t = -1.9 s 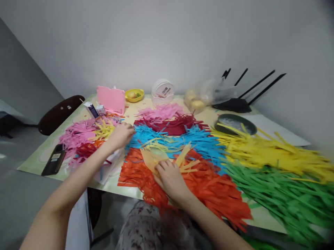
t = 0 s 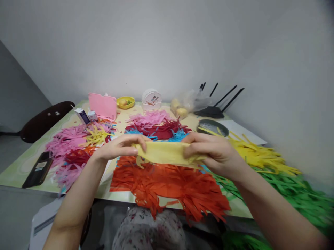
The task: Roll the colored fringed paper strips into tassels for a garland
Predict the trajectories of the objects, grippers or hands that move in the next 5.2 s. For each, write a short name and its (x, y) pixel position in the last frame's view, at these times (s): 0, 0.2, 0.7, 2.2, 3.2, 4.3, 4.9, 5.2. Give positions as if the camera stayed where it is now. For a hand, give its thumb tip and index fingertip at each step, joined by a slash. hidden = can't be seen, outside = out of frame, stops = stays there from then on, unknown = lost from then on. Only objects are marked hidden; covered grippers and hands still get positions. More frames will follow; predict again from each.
yellow fringed paper strip: (165, 153) (167, 155) (157, 147) (163, 153) (160, 154) (159, 156) (160, 154) (160, 161)
left hand: (145, 156)/(148, 153) (152, 154)/(149, 154) (141, 147)/(141, 147) (149, 152)/(152, 150) (148, 154)/(146, 153) (148, 156)/(149, 155) (148, 156)/(152, 157) (146, 160)/(151, 163)
right hand: (192, 152)/(185, 162) (191, 153)/(180, 162) (171, 149)/(173, 153) (178, 153)/(175, 153) (172, 154)/(172, 155) (171, 157)/(170, 159) (170, 156)/(168, 157) (174, 162)/(168, 166)

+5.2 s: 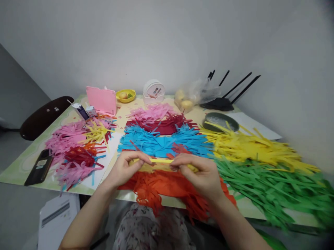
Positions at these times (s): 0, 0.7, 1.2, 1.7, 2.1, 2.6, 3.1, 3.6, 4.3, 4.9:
yellow fringed paper strip: (161, 162) (167, 171) (170, 167) (164, 134) (152, 134) (147, 144) (142, 166) (136, 174) (140, 178) (145, 180)
left hand: (146, 160)/(152, 163) (151, 162)/(159, 164) (157, 150)/(163, 149) (151, 121)/(151, 124) (145, 127)/(143, 133) (145, 133)/(145, 132) (144, 149)/(145, 151) (141, 157)/(144, 159) (146, 160)/(144, 162) (147, 164)/(145, 164)
right hand: (178, 163)/(171, 167) (166, 166)/(159, 168) (163, 154)/(159, 156) (199, 111)/(197, 111) (208, 118)/(211, 117) (203, 112)/(202, 112) (149, 152)/(147, 155) (143, 159)/(145, 160) (147, 158)/(148, 160) (147, 161)/(147, 162)

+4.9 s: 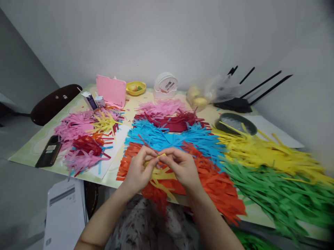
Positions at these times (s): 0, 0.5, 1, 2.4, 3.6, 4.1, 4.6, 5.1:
yellow fringed paper strip: (158, 175) (156, 173) (149, 180) (75, 163) stops
left hand: (158, 158)/(156, 159) (157, 156)/(154, 156) (156, 162)/(155, 161) (141, 165)/(141, 158) (316, 210)/(301, 198) (319, 214)/(301, 197) (318, 207)/(300, 195) (318, 203)/(303, 195)
right hand: (159, 156)/(158, 157) (157, 158)/(157, 155) (157, 161)/(159, 160) outside/(318, 207) (333, 210)/(323, 211) outside/(330, 211) (333, 210)/(325, 209) (331, 211)/(327, 211)

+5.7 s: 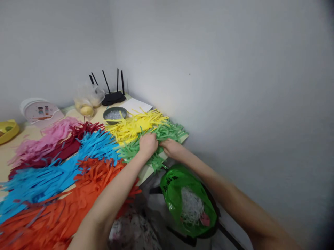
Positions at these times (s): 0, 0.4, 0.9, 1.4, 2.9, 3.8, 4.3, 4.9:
green fringed paper strip: (158, 138) (142, 137) (34, 153) outside outside outside outside (4, 246)
left hand: (155, 140)/(156, 141) (127, 124)/(127, 124) (7, 170)/(7, 171) outside outside/(1, 249) outside outside outside
right hand: (163, 148)/(160, 148) (163, 149)/(158, 144) (141, 150)/(142, 150) (23, 210)/(1, 218) (37, 214)/outside outside/(21, 232) (2, 244)/(21, 241) (26, 231)/(28, 233)

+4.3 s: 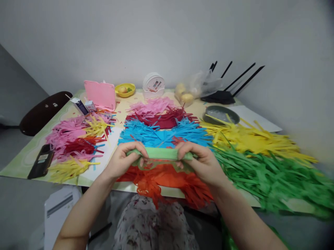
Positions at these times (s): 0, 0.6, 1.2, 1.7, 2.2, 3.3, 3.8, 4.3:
green fringed paper strip: (161, 153) (160, 154) (158, 156) (158, 156) (158, 156) (158, 165) (166, 141) (141, 130)
left hand: (143, 153)/(146, 158) (148, 155)/(145, 156) (146, 156)/(147, 161) (148, 157)/(144, 158) (146, 157)/(150, 159) (148, 151)/(154, 149) (157, 133)/(162, 124) (134, 115)/(135, 117)
right hand: (179, 154)/(180, 160) (174, 155)/(173, 158) (174, 159)/(169, 162) (169, 156)/(169, 158) (167, 156)/(165, 159) (153, 162)/(150, 160) (162, 132)/(158, 133) (209, 105)/(210, 104)

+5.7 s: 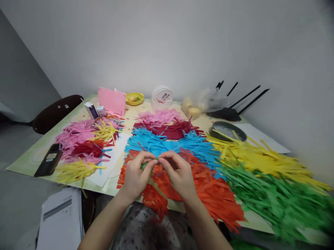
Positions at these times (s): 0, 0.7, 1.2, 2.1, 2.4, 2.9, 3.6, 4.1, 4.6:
green fringed paper strip: (149, 167) (153, 176) (146, 171) (116, 131) (116, 131) hidden hidden hidden hidden
left hand: (156, 161)/(156, 161) (156, 166)/(154, 161) (144, 160)/(145, 160) unknown
right hand: (159, 159)/(158, 162) (159, 160)/(159, 165) (157, 157)/(158, 162) (275, 214)/(263, 211) outside/(327, 225) (326, 220)/(310, 205) (321, 211)/(309, 211) (319, 207)/(318, 212) (328, 213)/(320, 207)

